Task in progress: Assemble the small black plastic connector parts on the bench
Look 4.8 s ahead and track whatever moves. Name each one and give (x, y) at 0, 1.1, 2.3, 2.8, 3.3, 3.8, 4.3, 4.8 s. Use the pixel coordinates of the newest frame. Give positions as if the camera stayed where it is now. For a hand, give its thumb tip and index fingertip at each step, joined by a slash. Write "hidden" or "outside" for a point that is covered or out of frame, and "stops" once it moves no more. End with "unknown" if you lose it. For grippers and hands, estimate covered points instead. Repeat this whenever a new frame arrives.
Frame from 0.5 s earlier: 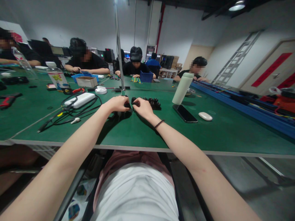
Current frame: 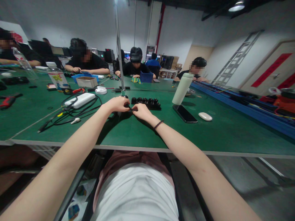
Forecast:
right hand: (133, 111)/(131, 111) (133, 108)/(130, 106) (134, 106)/(138, 96) (133, 108)/(136, 96) (132, 108)/(134, 98) (132, 109)/(132, 100) (132, 114)/(131, 105) (134, 108)/(132, 103)

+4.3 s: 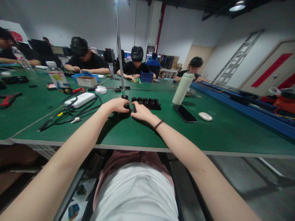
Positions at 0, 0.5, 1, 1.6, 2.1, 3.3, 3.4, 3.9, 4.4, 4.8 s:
right hand: (132, 114)/(132, 104) (134, 108)/(133, 103) (137, 103)/(134, 100) (135, 110)/(133, 107) (135, 106)/(133, 105) (136, 109)/(133, 107) (136, 108)/(132, 107) (137, 105)/(133, 104) (135, 103)/(133, 102) (134, 104)/(134, 103)

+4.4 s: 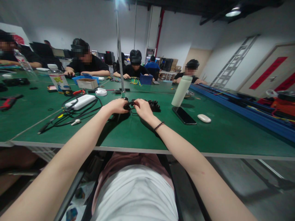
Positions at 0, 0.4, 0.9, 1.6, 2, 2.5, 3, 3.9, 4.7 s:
small black plastic connector block: (128, 107) (127, 106) (128, 105) (129, 104) (130, 102) (131, 102) (133, 102) (136, 104) (136, 102)
left hand: (128, 111)/(127, 107) (127, 111)/(128, 106) (127, 110)/(128, 105) (127, 108)/(129, 103) (129, 106)/(130, 100) (129, 105)/(132, 100) (129, 104)/(135, 98) (133, 110)/(139, 96) (135, 105)/(136, 96)
right hand: (135, 105)/(133, 104) (134, 106)/(133, 106) (134, 106)/(134, 106) (134, 106)/(134, 106) (133, 106)/(133, 105) (134, 103)/(135, 105) (136, 100)/(137, 104) (138, 102)/(140, 104) (138, 102)/(140, 102)

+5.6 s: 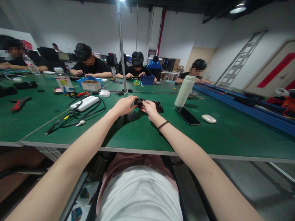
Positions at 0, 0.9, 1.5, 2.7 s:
right hand: (142, 102)/(142, 103) (141, 101)/(142, 102) (140, 102)/(142, 103) (139, 109)/(138, 105)

